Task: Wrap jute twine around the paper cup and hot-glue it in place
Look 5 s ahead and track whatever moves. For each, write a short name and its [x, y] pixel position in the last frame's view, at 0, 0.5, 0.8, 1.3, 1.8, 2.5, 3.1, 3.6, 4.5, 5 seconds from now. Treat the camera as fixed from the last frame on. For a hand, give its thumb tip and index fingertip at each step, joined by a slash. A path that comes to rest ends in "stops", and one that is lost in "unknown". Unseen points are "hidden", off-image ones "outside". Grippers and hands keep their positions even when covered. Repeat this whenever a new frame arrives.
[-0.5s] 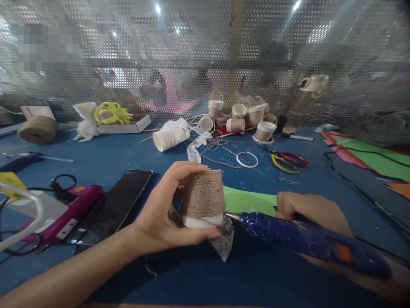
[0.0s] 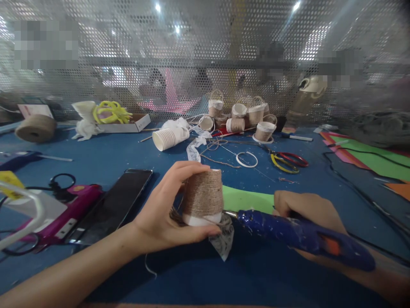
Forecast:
twine-wrapped paper cup: [203, 198] [204, 199] [203, 199] [203, 198] [204, 200] [210, 213] [204, 224] [202, 204] [208, 213] [210, 216]
blue hot glue gun: hidden [302, 236] [304, 238] [280, 200] [258, 209] [238, 198] stops
left hand: [218, 232]/[210, 171] [218, 231]/[210, 170] [217, 232]/[210, 170] [217, 230]/[208, 169] [218, 236]/[208, 171] [229, 255]/[220, 180] [224, 307]/[204, 180] [225, 245]/[213, 174] [230, 260]/[212, 179] [229, 273]/[213, 179]

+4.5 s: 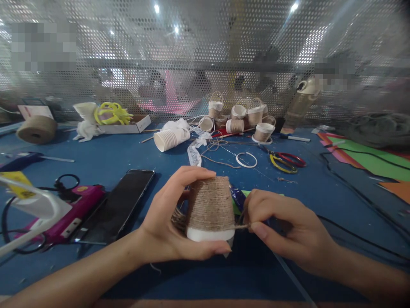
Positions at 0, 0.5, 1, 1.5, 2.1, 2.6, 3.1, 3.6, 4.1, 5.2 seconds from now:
twine-wrapped paper cup: [211, 210] [213, 213] [215, 216] [215, 216] [215, 218] [216, 219] [217, 220] [217, 226] [218, 232] [219, 238]
left hand: [233, 254]/[216, 178] [233, 266]/[216, 179] [235, 274]/[218, 181] [236, 270]/[221, 182] [230, 278]/[218, 181] [231, 277]/[220, 182] [232, 280]/[223, 184] [229, 295]/[224, 190] [235, 303]/[233, 195] outside/[240, 206]
right hand: [251, 225]/[257, 238] [247, 225]/[255, 237] [244, 227]/[257, 241] [240, 227]/[256, 243] [238, 232]/[253, 245] [237, 233]/[238, 237] [237, 244]/[237, 239] [235, 253]/[231, 239] [237, 261]/[231, 241] [240, 267]/[244, 262]

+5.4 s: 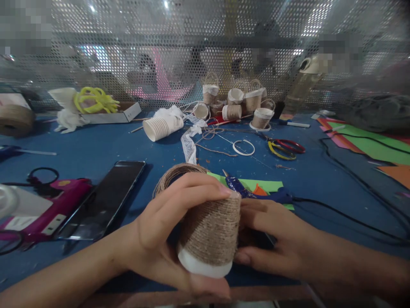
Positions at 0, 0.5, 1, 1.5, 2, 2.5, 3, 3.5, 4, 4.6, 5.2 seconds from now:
twine-wrapped paper cup: [210, 233] [211, 239] [212, 242] [208, 231] [208, 229] [208, 229] [209, 230] [210, 237] [210, 244] stops
left hand: [227, 304]/[234, 197] outside/[236, 203] outside/[243, 212] outside/[231, 198] [220, 307]/[231, 198] [222, 295]/[231, 195] [223, 297]/[231, 198] [227, 297]/[235, 206] outside/[240, 219] [229, 307]/[239, 221] [231, 301]/[235, 225]
right hand: [232, 266]/[238, 257] [231, 266]/[230, 261] [230, 271]/[230, 266] [228, 259]/[236, 268] [231, 258]/[242, 264] [230, 259]/[239, 265] [229, 255]/[235, 264] [228, 263]/[232, 267] [228, 271]/[234, 267] [230, 292]/[235, 272] [231, 270]/[238, 270]

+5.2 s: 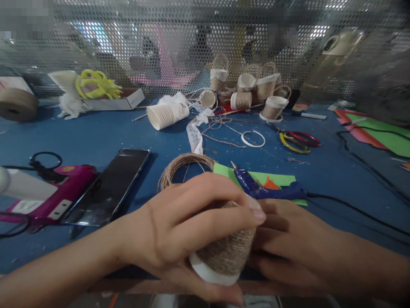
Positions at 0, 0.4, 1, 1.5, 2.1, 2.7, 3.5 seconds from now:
twine-wrapped paper cup: [225, 241] [225, 242] [225, 241] [224, 241] [222, 237] [219, 228] [219, 230]
left hand: [248, 303]/[254, 222] outside/[282, 242] outside/[298, 235] [242, 303]/[256, 221] [243, 299]/[254, 220] [245, 290]/[251, 207] [241, 297]/[247, 209]
right hand: [242, 266]/[248, 265] [242, 279]/[249, 267] [240, 265]/[248, 267] [240, 265]/[249, 265] [242, 263]/[246, 263] [246, 251]/[250, 256] [248, 250]/[249, 257]

